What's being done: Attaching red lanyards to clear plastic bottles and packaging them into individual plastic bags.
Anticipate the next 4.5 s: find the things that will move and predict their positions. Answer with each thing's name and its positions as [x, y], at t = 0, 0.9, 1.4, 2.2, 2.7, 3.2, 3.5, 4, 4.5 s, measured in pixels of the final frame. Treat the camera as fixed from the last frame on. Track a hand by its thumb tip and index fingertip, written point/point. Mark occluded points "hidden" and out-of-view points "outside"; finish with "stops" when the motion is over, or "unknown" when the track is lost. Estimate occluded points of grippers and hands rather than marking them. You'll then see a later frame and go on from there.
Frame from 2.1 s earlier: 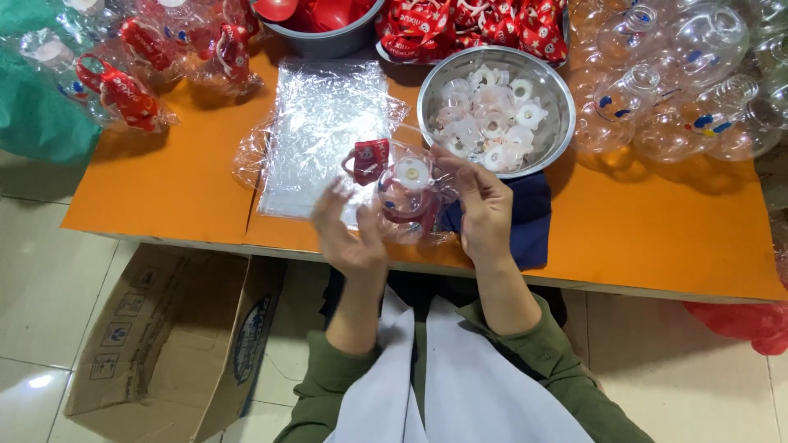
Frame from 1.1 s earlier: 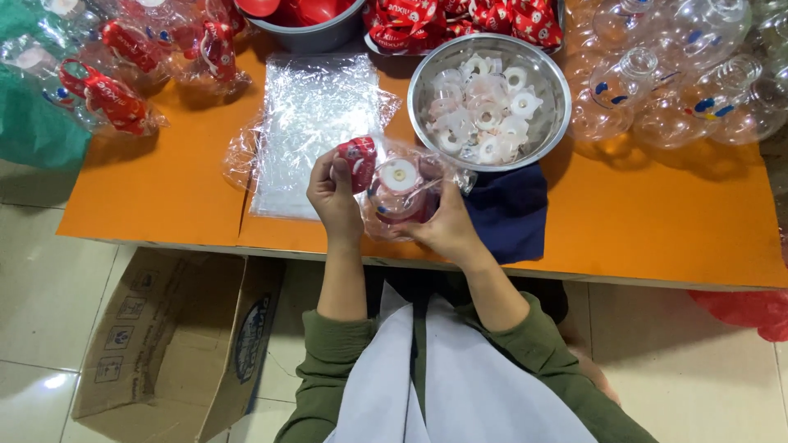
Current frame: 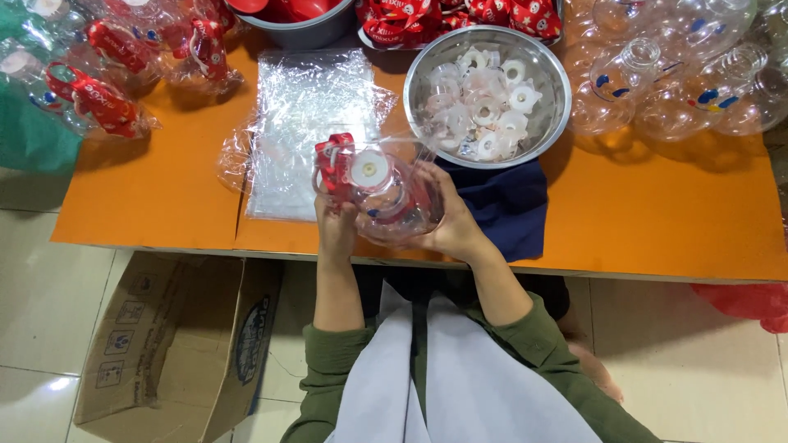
left hand: [351, 197]/[358, 160] [376, 208]/[359, 158] [400, 206]/[372, 168] [396, 207]/[375, 163] [424, 251]/[376, 176] [413, 240]/[348, 150] [412, 250]/[364, 157] [391, 211]/[367, 167] [356, 193]/[365, 179]
right hand: [394, 240]/[420, 159] [402, 165]/[390, 137] [401, 185]/[412, 175] [403, 194]/[400, 164] [395, 194]/[386, 157] [403, 196]/[381, 148] [408, 193]/[376, 136] [422, 192]/[380, 131] [415, 191]/[379, 132]

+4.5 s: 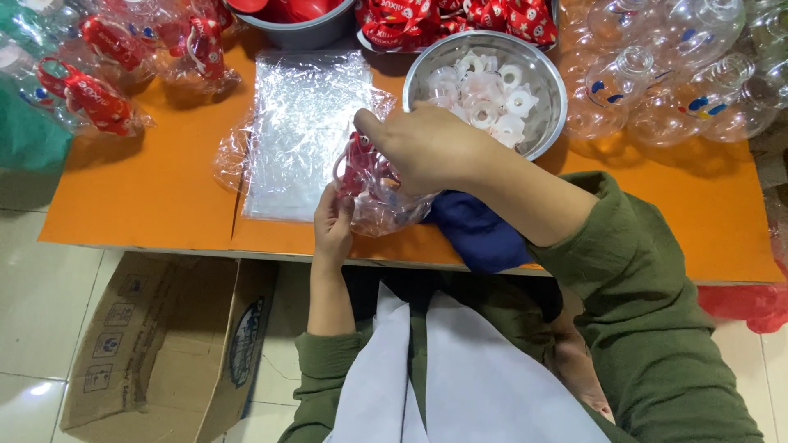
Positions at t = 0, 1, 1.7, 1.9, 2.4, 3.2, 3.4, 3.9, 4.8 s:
clear bottle with red lanyard in plastic bag: [382, 197] [379, 193] [387, 182] [386, 178] [386, 179] [384, 178] [384, 182] [395, 191] [404, 195]
left hand: [350, 194]/[358, 180] [356, 185]/[348, 135] [340, 165]/[325, 116] [315, 144]/[324, 128] [290, 132]/[310, 129] [300, 151]/[297, 103] [333, 142]/[348, 145] [319, 154]/[358, 156] [340, 152]/[354, 156]
right hand: [408, 193]/[373, 134] [407, 194]/[358, 140] [450, 184]/[435, 145] [444, 134]/[453, 134] [430, 167]/[436, 124] [425, 143]/[420, 142] [416, 148]/[434, 153] [418, 152]/[415, 150] [463, 157]/[459, 154]

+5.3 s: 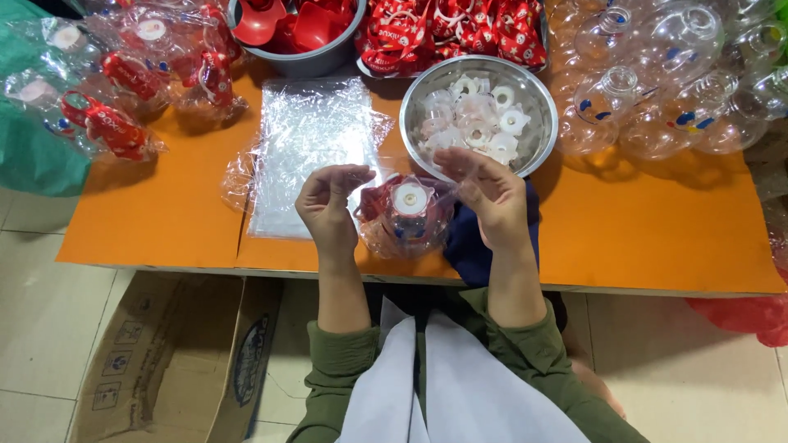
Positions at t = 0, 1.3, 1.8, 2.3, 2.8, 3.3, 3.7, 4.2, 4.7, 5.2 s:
clear bottle with red lanyard in plastic bag: [405, 213] [414, 215] [417, 213] [413, 218] [443, 213] [439, 220] [435, 223] [429, 218] [423, 221] [408, 228]
left hand: [338, 169]/[354, 173] [343, 163]/[357, 173] [345, 152]/[352, 182] [342, 162]/[330, 164] [471, 228]/[438, 165] [445, 238]/[436, 185] [440, 238]/[431, 185] [440, 242]/[418, 148] [439, 222]/[416, 145] [372, 198]/[344, 149]
right hand: [459, 181]/[453, 154] [476, 152]/[468, 166] [474, 147]/[490, 130] [471, 164]/[499, 140] [470, 158]/[501, 132] [535, 158]/[545, 126] [448, 200]/[447, 189] [468, 203]/[475, 150] [408, 236]/[414, 182] [410, 231]/[408, 194]

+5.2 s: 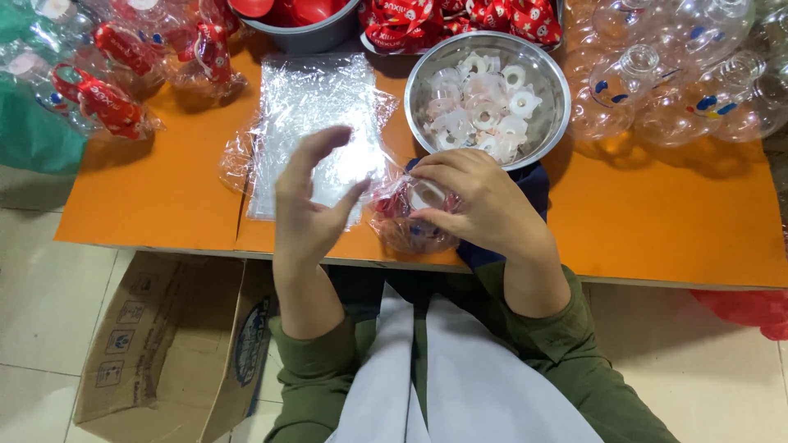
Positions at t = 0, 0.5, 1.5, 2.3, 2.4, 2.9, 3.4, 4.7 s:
clear bottle with red lanyard in plastic bag: [412, 212] [416, 212] [422, 210] [419, 208] [420, 208] [418, 210] [411, 214] [131, 77]
left hand: [374, 179]/[346, 126] [350, 171]/[358, 194] [387, 199]/[382, 193] [370, 209]/[354, 170] [367, 217]/[350, 177] [371, 202]/[347, 168] [414, 252]/[363, 207] [146, 114]/[96, 92]
right hand: [414, 214]/[413, 176] [419, 219]/[420, 178] [430, 231]/[438, 149] [498, 192]/[487, 156] [503, 191]/[494, 156] [489, 192]/[492, 173] [436, 244]/[440, 194] [151, 117]/[166, 84]

